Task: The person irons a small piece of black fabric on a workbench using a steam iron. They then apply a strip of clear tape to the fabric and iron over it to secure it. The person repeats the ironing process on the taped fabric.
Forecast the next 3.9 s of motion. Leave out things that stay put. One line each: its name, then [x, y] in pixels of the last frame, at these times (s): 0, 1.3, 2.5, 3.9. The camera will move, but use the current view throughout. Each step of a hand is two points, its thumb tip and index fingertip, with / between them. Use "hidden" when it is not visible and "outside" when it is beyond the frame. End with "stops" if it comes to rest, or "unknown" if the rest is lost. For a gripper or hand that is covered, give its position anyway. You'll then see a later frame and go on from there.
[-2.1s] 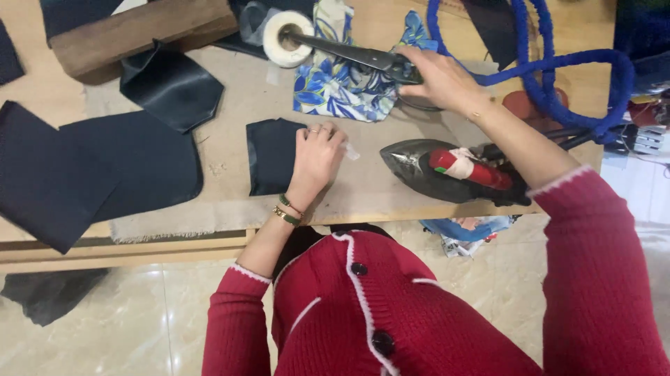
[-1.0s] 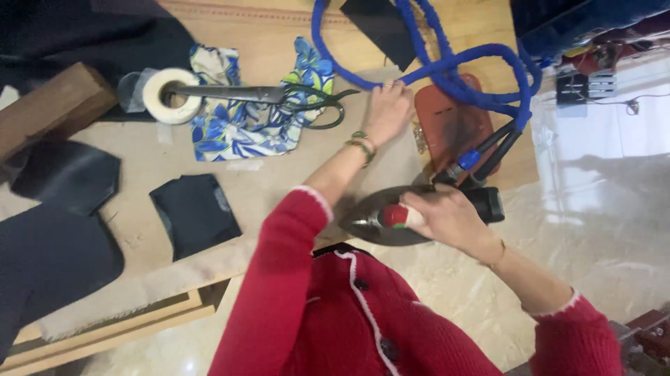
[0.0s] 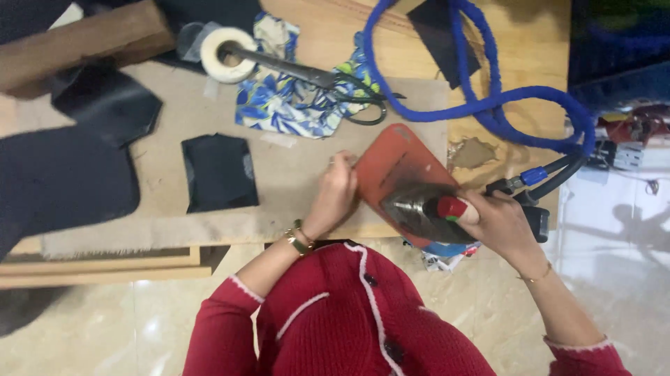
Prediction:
steam iron with red handle: [450, 215] [405, 184] stops
orange iron rest pad: [408, 183] [391, 189] stops
strip of clear tape: [278, 139] [278, 139] [278, 143] [251, 142]
left hand: [354, 172]/[354, 158] [195, 177]/[179, 177] [229, 151]/[226, 134] [244, 155]/[253, 142]
right hand: [459, 213]/[459, 197] [270, 146]/[271, 132] [278, 146]/[284, 145] [249, 140]/[256, 130]

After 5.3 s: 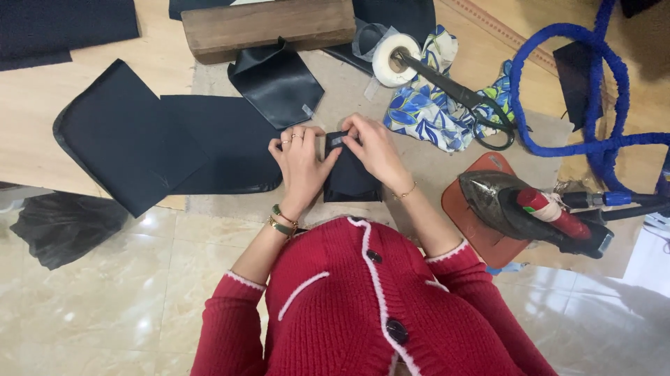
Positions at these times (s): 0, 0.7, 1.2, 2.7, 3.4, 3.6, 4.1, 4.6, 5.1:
left hand: [338, 152]/[321, 138] [332, 150]/[324, 135] [332, 150]/[325, 132] [332, 143]/[329, 132] [330, 145]/[328, 135] [329, 149]/[326, 138] [327, 146]/[324, 136] [330, 155]/[321, 141] [333, 155]/[336, 146]
right hand: [344, 141]/[343, 130] [337, 143]/[334, 134] [340, 141]/[337, 131] [358, 148]/[352, 140] [343, 139]/[339, 137] [347, 145]/[339, 140] [345, 149]/[336, 141] [339, 164]/[331, 145] [362, 159]/[358, 143]

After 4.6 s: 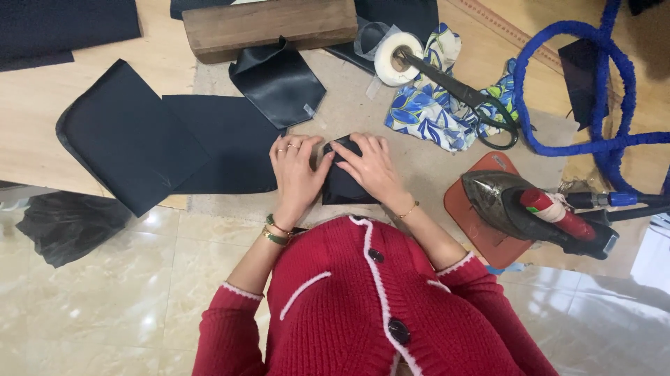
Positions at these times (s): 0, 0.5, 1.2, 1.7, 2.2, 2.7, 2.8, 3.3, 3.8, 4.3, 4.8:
small black fabric piece: [349, 173] [351, 170] [355, 174] [376, 166] [370, 161] stops
left hand: [331, 155]/[322, 141] [333, 155]/[337, 146] [372, 137]/[371, 137] [387, 152]/[396, 143] [389, 187]/[399, 162] [386, 189]/[399, 163] [386, 189]/[399, 161] [386, 188]/[399, 157] [386, 189]/[394, 160] [385, 189]/[396, 162] [388, 179]/[395, 160]
right hand: [340, 164]/[332, 145] [363, 159]/[359, 143] [390, 169]/[393, 145] [404, 190]/[409, 171] [405, 185]/[408, 167] [405, 182]/[406, 163] [405, 182]/[406, 163] [406, 180]/[408, 160] [404, 166]/[400, 154] [402, 160]/[399, 146] [408, 157]/[404, 143]

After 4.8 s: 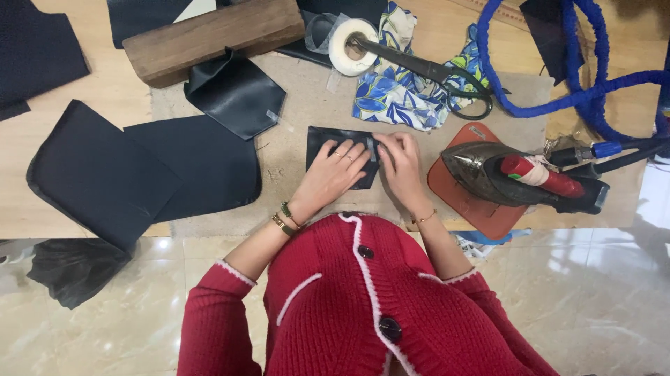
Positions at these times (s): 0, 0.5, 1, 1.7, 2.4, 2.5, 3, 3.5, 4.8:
left hand: [365, 173]/[369, 152] [366, 169]/[367, 147] [366, 161]/[366, 137] [358, 156]/[366, 141] [357, 158]/[370, 141] [358, 163]/[369, 144] [359, 167]/[365, 151] [355, 158]/[369, 148] [355, 164]/[367, 152]
right hand: [381, 148]/[374, 134] [385, 152]/[380, 143] [367, 170]/[369, 146] [368, 176]/[369, 151] [382, 178]/[380, 158] [381, 179]/[379, 158] [373, 182]/[372, 159] [375, 180]/[373, 160] [368, 137]/[369, 131]

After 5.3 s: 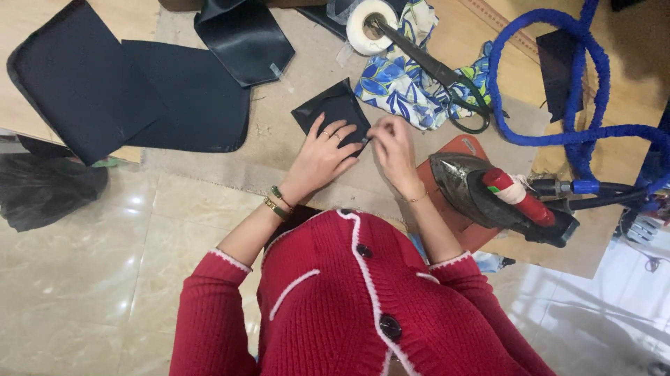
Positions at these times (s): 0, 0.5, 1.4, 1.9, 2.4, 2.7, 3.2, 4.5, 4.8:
steam iron with red handle: [495, 195] [495, 195] [492, 195] [444, 204] [428, 197] [420, 187] [418, 184] [420, 196] [438, 205]
left hand: [359, 160]/[359, 147] [353, 156]/[360, 147] [347, 162]/[363, 144] [343, 166]/[359, 144] [351, 150]/[365, 138] [353, 130]/[367, 131] [357, 124]/[369, 127] [350, 152]/[363, 142] [346, 157]/[364, 142]
right hand: [374, 136]/[370, 134] [383, 149]/[372, 140] [488, 191]/[506, 168] [437, 198]/[459, 183] [417, 190]/[438, 179] [406, 179]/[427, 170] [403, 173]/[426, 167] [403, 192]/[427, 179] [429, 198]/[452, 190]

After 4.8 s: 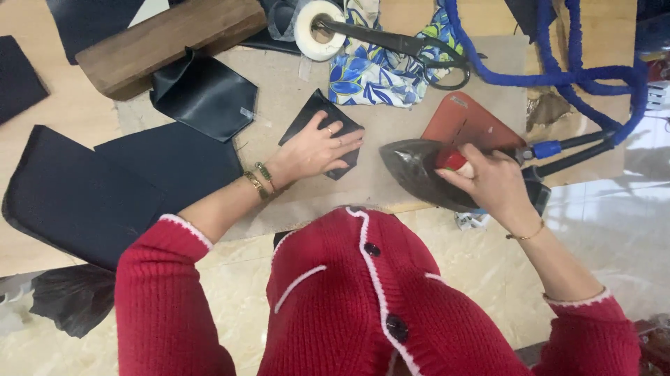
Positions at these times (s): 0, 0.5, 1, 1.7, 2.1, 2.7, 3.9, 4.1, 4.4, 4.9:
small black fabric piece: [322, 133] [323, 135] [333, 150] [339, 177] stops
steam iron with red handle: [453, 174] [488, 158] [492, 155] [495, 163] stops
left hand: [348, 164]/[359, 143] [349, 165]/[364, 144] [330, 125]/[324, 118] [334, 144]/[325, 141] [336, 148]/[332, 143] [332, 160]/[335, 145] [336, 145]/[331, 137] [331, 138]/[329, 137] [336, 137]/[331, 136] [333, 141]/[330, 138]
right hand: [443, 174]/[462, 157] [485, 144]/[507, 138] [488, 139]/[504, 123] [350, 150]/[350, 135] [349, 150]/[349, 135] [350, 148]/[348, 136] [349, 151]/[346, 136] [352, 154]/[344, 139] [346, 161]/[342, 146] [369, 152]/[360, 139]

